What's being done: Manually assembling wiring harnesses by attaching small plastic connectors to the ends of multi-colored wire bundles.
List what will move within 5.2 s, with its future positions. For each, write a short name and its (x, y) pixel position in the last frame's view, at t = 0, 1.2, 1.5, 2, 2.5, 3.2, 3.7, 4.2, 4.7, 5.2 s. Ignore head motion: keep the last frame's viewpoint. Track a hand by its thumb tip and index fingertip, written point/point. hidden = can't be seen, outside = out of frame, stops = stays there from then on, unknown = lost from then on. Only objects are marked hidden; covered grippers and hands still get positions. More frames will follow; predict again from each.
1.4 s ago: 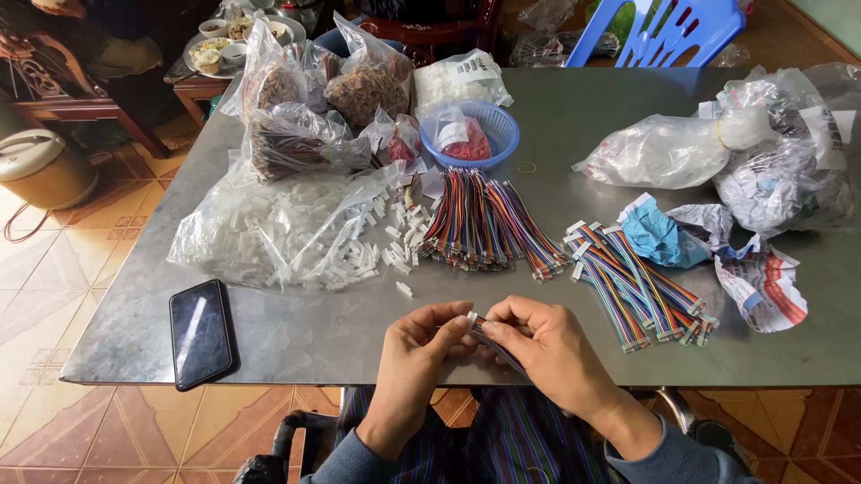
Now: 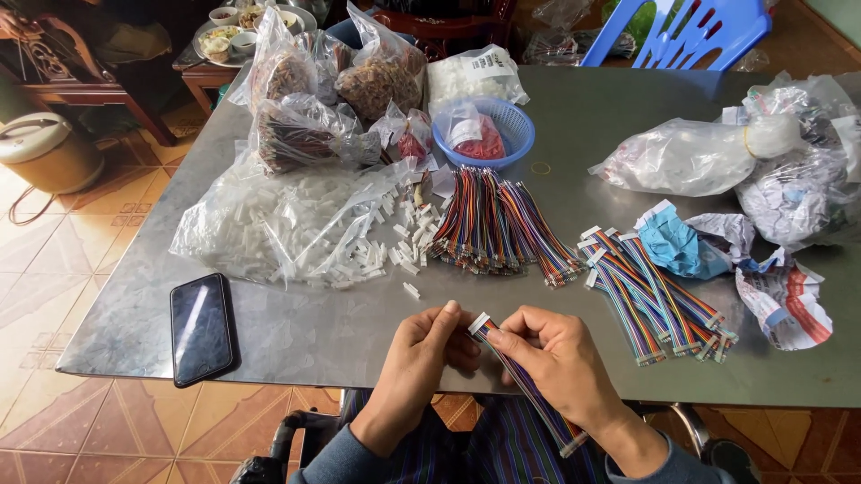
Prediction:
rainbow ribbon cable: (533, 390) (592, 298) hidden hidden hidden hidden hidden hidden hidden hidden
rainbow ribbon cable: hidden hidden (540, 227) (545, 220) (501, 288) (516, 303) (524, 337) (523, 367) (522, 415) (532, 414)
left hand: (454, 304)/(480, 325) (465, 300)/(474, 308) (479, 318)/(483, 320) (483, 324)/(487, 330) (498, 336)/(495, 351) (499, 359)/(492, 374) (503, 398)/(499, 405) (501, 420)/(501, 422) (503, 349)/(488, 358) (501, 348)/(491, 357)
right hand: (489, 333)/(498, 355) (578, 277)/(577, 296) (542, 271)/(570, 263) (566, 250)/(566, 252) (504, 332)/(503, 333) (492, 350)/(485, 338) (507, 331)/(506, 322) (515, 324)/(519, 321) (484, 368)/(504, 379) (486, 366)/(516, 381)

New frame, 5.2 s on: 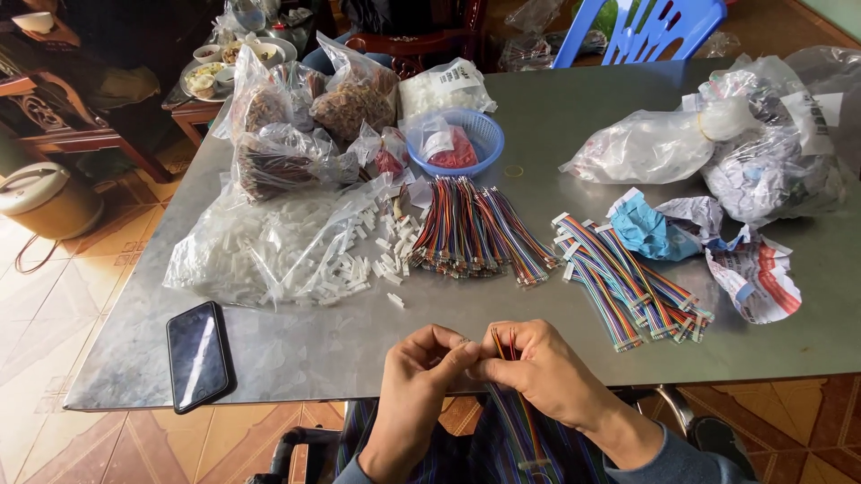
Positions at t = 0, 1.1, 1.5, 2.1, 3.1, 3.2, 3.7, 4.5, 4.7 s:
rainbow ribbon cable: (511, 406) (521, 360) (517, 348) (509, 349) (529, 374) (521, 365) (518, 359) (512, 351) (513, 347)
small white plastic connector: (396, 300) (436, 314) (454, 320) (464, 321) (466, 330) stops
left hand: (478, 346)/(469, 355) (446, 337)/(454, 326) (455, 321)/(462, 313) (457, 319)/(468, 306) (461, 338)/(468, 319) (458, 336)/(467, 319) (460, 335)/(471, 320) (458, 332)/(468, 317) (456, 326)/(470, 322)
right hand: (467, 365)/(494, 376) (479, 329)/(477, 337) (489, 325)/(484, 335) (478, 331)/(477, 344) (477, 341)/(496, 358) (477, 337)/(491, 359) (474, 336)/(487, 360) (474, 337)/(473, 355) (475, 339)/(478, 356)

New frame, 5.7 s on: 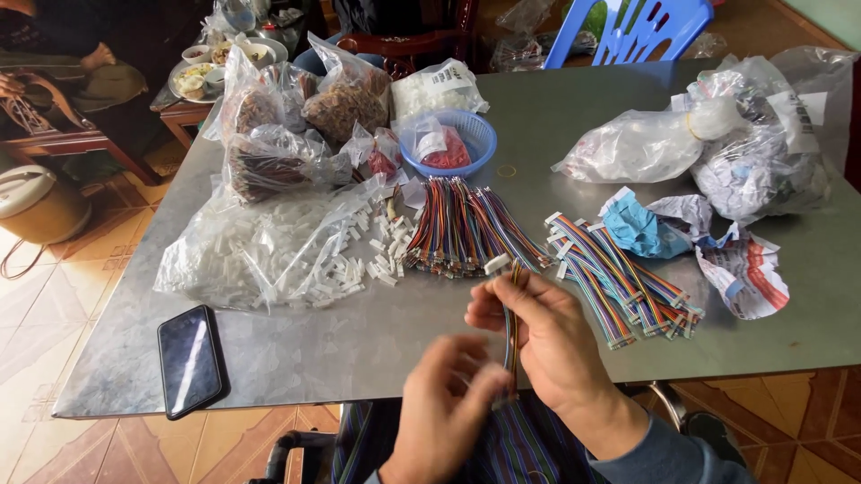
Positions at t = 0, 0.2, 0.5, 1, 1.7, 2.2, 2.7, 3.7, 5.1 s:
rainbow ribbon cable: (511, 331) (487, 322) (465, 301) (480, 335) (493, 406) (504, 413) (522, 386) (512, 367) (530, 399)
small white plastic connector: (496, 263) (487, 251) (447, 232) (468, 259) (433, 349) hidden hidden (459, 334) (465, 338)
left hand: (504, 376)/(490, 351) (498, 377)/(493, 388) (479, 362)/(472, 382) (494, 401)/(474, 414) (473, 350)/(463, 324) (467, 342)/(455, 360) (470, 336)/(463, 351) (456, 335)/(464, 322) (458, 334)/(466, 327)
right hand: (499, 286)/(490, 290) (494, 286)/(474, 295) (465, 358)/(467, 359) (483, 328)/(496, 338) (461, 353)/(482, 368) (463, 360)/(492, 375) (473, 346)/(474, 359) (481, 329)/(480, 342) (481, 336)/(486, 355)

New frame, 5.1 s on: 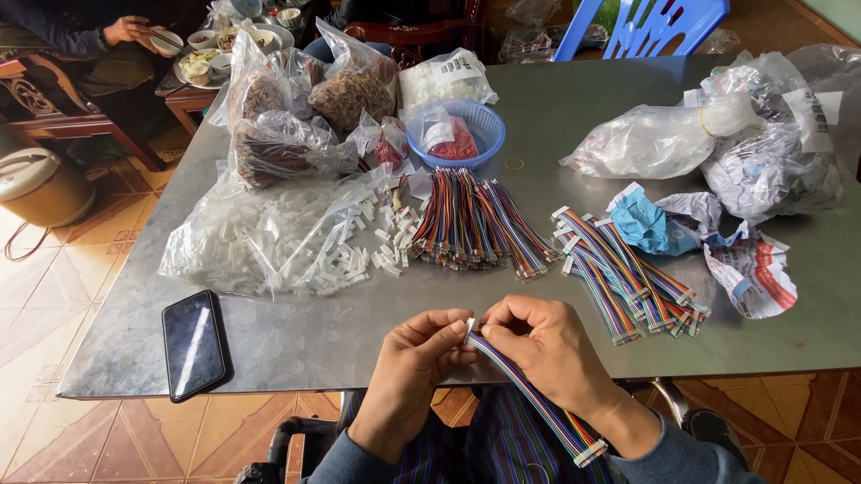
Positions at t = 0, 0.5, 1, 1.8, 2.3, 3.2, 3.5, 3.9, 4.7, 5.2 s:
rainbow ribbon cable: (533, 391) (524, 375) (507, 358) (492, 353) (493, 344) (598, 273) (598, 256) stops
rainbow ribbon cable: hidden hidden hidden hidden hidden hidden (508, 229) (515, 255) (479, 294) (496, 301)
small white plastic connector: (470, 329) (469, 325) (467, 323) (472, 325) (467, 321) (555, 224) (556, 222) (557, 220) stops
left hand: (463, 325)/(471, 318) (466, 330)/(468, 315) (465, 329)/(466, 314) (471, 322)/(474, 331) (463, 322)/(464, 330) (459, 311)/(465, 305) (459, 317)/(465, 314) (474, 319)/(478, 326) (469, 337)/(470, 353) (477, 359)/(480, 365)
right hand: (487, 327)/(491, 346) (486, 323)/(485, 338) (479, 324)/(483, 342) (479, 325)/(479, 340) (472, 337)/(472, 344) (557, 227)/(575, 222) (525, 251)/(532, 247) (513, 287)/(509, 276) (481, 324)/(480, 335) (468, 341)/(474, 346)

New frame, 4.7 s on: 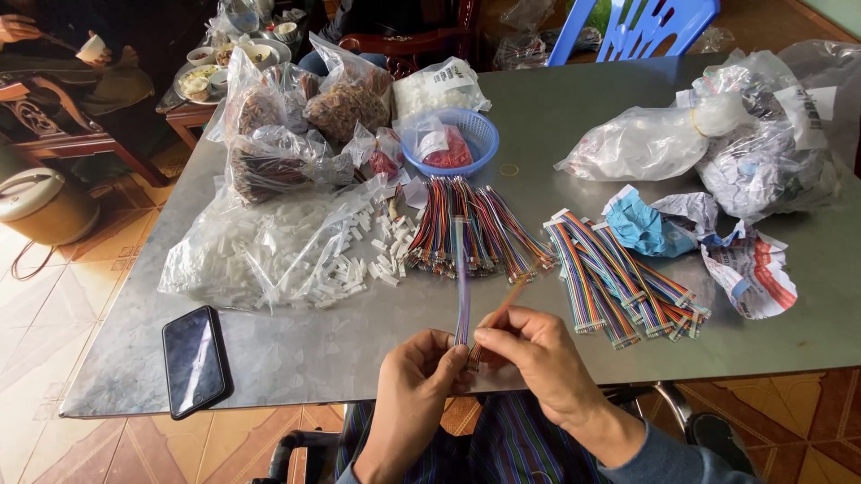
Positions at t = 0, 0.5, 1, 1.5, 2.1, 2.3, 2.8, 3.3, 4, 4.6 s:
rainbow ribbon cable: (474, 302) (490, 309) (498, 356) (492, 414) (506, 384) (524, 374) (525, 367) (525, 365) (504, 351) (508, 351)
small white plastic connector: hidden hidden hidden hidden hidden hidden (405, 309) (426, 315) (459, 324) (462, 326)
left hand: (465, 346)/(466, 362) (474, 368)/(477, 374) (486, 415)/(483, 422) (470, 353)/(468, 359) (457, 341)/(445, 363) (463, 328)/(460, 317) (403, 324)/(397, 276) (417, 311)/(414, 311) (452, 322)/(462, 311) (457, 323)/(467, 312)
right hand: (476, 333)/(475, 344) (464, 350)/(469, 355) (490, 316)/(500, 313) (457, 371)/(476, 381) (463, 350)/(483, 369) (482, 336)/(488, 344) (482, 327)/(486, 337) (480, 331)/(483, 341) (473, 335)/(472, 347) (474, 336)/(480, 351)

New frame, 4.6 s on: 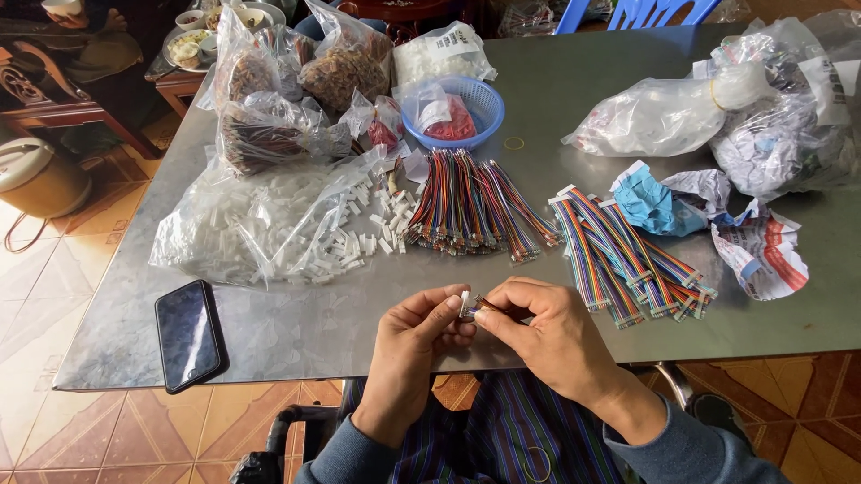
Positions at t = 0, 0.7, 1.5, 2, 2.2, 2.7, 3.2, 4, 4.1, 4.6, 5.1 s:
rainbow ribbon cable: (511, 331) (516, 330) (512, 325) (506, 320) (504, 320) (511, 333) (503, 323) (502, 329) (502, 327) (518, 310) (477, 284)
small white plastic connector: (464, 304) (470, 305) (467, 303) (462, 302) (467, 305) (465, 308) (465, 304) (468, 304) (469, 299) (516, 235) (468, 215)
left hand: (458, 301)/(469, 290) (462, 312)/(469, 293) (460, 312)/(467, 296) (455, 310)/(460, 295) (459, 310)/(464, 297) (457, 311)/(461, 302) (457, 311)/(463, 300) (468, 309)/(474, 325) (466, 305)/(475, 317) (527, 377)/(515, 364) (488, 353)/(472, 374)
right hand: (477, 314)/(482, 330) (487, 313)/(502, 338) (477, 316)/(477, 331) (468, 318)/(463, 330) (473, 322)/(476, 334) (470, 318)/(466, 326) (467, 318)/(474, 332) (472, 318)/(479, 336) (473, 313)/(471, 327) (514, 255)/(516, 265) (474, 338)/(483, 351)

